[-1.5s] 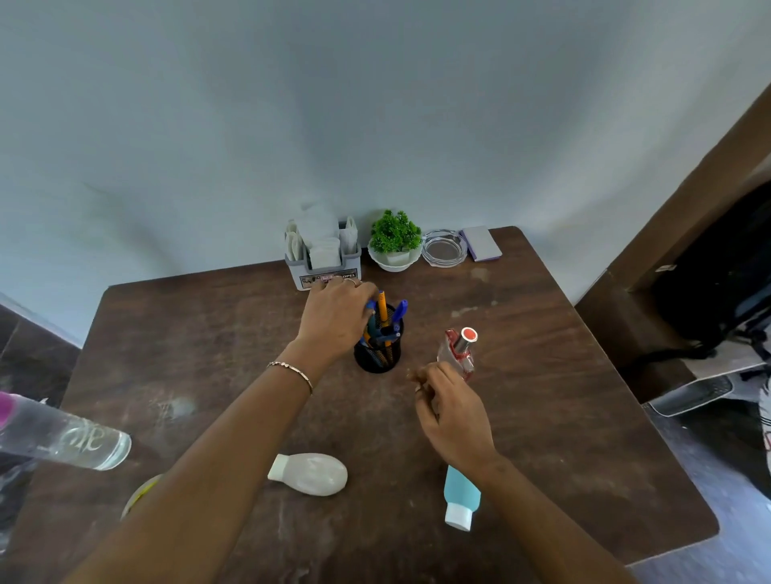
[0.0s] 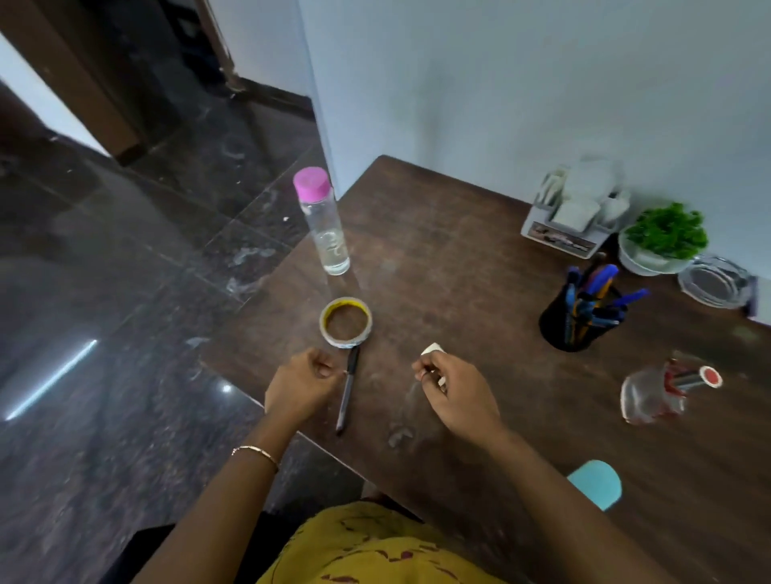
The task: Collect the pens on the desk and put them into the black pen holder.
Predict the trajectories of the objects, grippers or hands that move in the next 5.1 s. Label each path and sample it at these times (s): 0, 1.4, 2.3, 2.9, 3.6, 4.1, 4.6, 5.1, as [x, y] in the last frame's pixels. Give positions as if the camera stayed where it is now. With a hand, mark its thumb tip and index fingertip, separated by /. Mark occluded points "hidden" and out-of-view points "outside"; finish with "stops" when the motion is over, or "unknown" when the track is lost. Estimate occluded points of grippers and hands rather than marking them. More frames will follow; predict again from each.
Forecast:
black and grey pen: [347, 389] [568, 264] hidden hidden hidden hidden hidden hidden
black pen holder: [576, 320] [576, 320] [584, 319] [578, 311] outside outside outside outside
left hand: [345, 372]/[333, 373] [560, 250]/[572, 196] [623, 283]/[630, 275] [572, 262]/[561, 238] [706, 273]/[720, 269] [717, 329]/[714, 326] [679, 328]/[686, 327] [678, 327]/[685, 327]
right hand: [425, 375]/[416, 372] [571, 378]/[563, 365] [577, 347]/[609, 324] [554, 313]/[618, 292] [756, 269]/outside outside outside outside

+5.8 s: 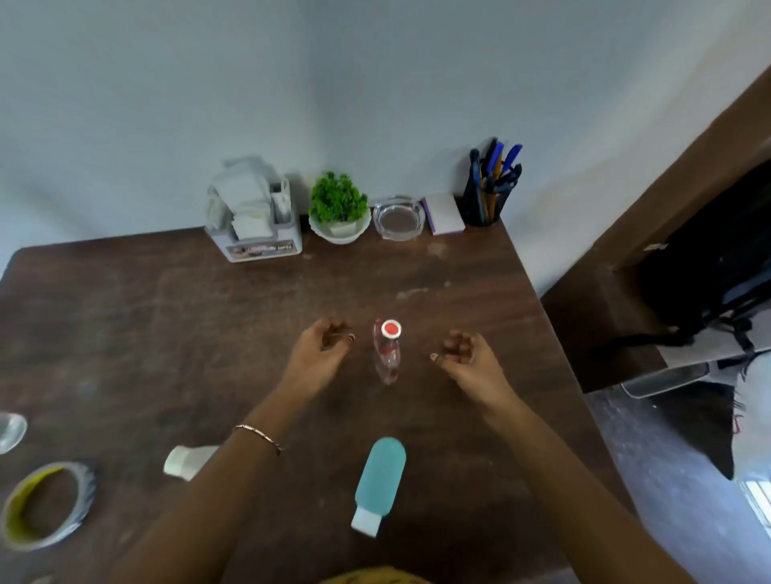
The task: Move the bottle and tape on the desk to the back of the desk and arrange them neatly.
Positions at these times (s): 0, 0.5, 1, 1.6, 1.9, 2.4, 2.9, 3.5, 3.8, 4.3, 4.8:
white squeeze bottle: [195, 462] [195, 462] [201, 483] [103, 434] [49, 339] [108, 228] [151, 224] [155, 230] stops
teal squeeze bottle: [379, 483] [379, 483] [364, 482] [261, 437] [184, 321] [165, 212] [189, 219] stops
left hand: [348, 337]/[353, 324] [255, 460]/[257, 456] [207, 483]/[190, 446] [131, 440]/[103, 423] [71, 345]/[52, 328] [116, 237]/[96, 214] [154, 231]/[138, 210] [157, 239]/[144, 215] [152, 248]/[131, 211] [211, 326]/[201, 308] [236, 382]/[233, 359]
right hand: [431, 355]/[447, 334] [365, 495]/[396, 460] [336, 500]/[380, 469] [226, 461]/[272, 418] [161, 330]/[187, 298] [153, 198]/[158, 183] [176, 201]/[181, 189] [172, 208]/[175, 196] [171, 219]/[172, 194] [220, 285]/[236, 226] [351, 360]/[432, 333]

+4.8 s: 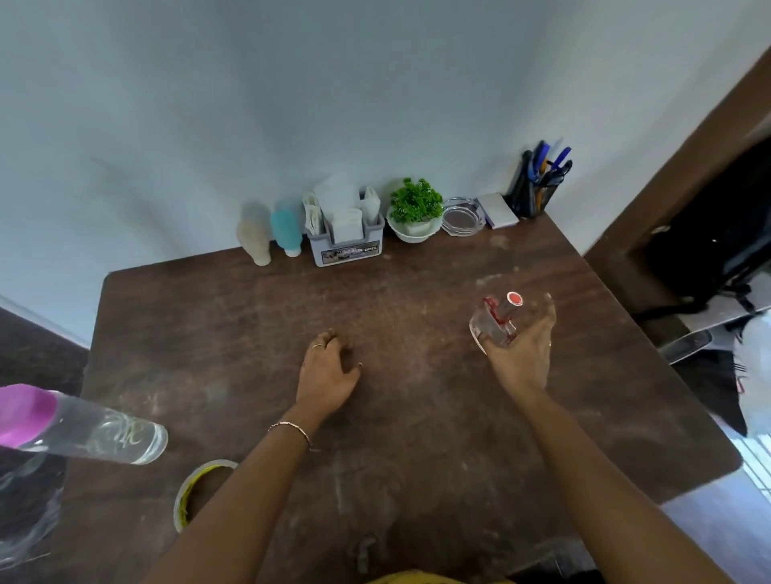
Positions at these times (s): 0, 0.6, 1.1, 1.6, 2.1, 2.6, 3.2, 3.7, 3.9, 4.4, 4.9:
glass perfume bottle with red top: [493, 323] [426, 325] [273, 297] [213, 266] [221, 246] [213, 248] stops
tape roll with yellow core: [206, 495] [206, 495] [206, 495] [206, 495] [206, 495] [206, 495] [217, 502] [220, 441] [205, 397] [202, 321] [176, 296]
clear water bottle with pink cap: [79, 427] [79, 427] [79, 427] [79, 427] [79, 427] [79, 427] [79, 427] [79, 427] [76, 434] [61, 383] [46, 279]
left hand: [360, 366]/[349, 348] [372, 329]/[360, 316] [277, 287]/[266, 283] [200, 248]/[191, 244] [207, 222]/[198, 226] [222, 278]/[197, 270] [187, 527]/[166, 504] [174, 481]/[126, 482] [149, 437]/[69, 448] [114, 372]/[71, 381] [88, 282]/[52, 276]
right hand: [474, 330]/[542, 298] [416, 340]/[427, 322] [266, 320]/[269, 309] [265, 313]/[268, 285] [281, 304]/[273, 287] [272, 328]/[263, 318] [223, 482]/[228, 459] [236, 417]/[227, 411] [227, 380]/[223, 377] [225, 324]/[230, 317] [194, 302]/[205, 297]

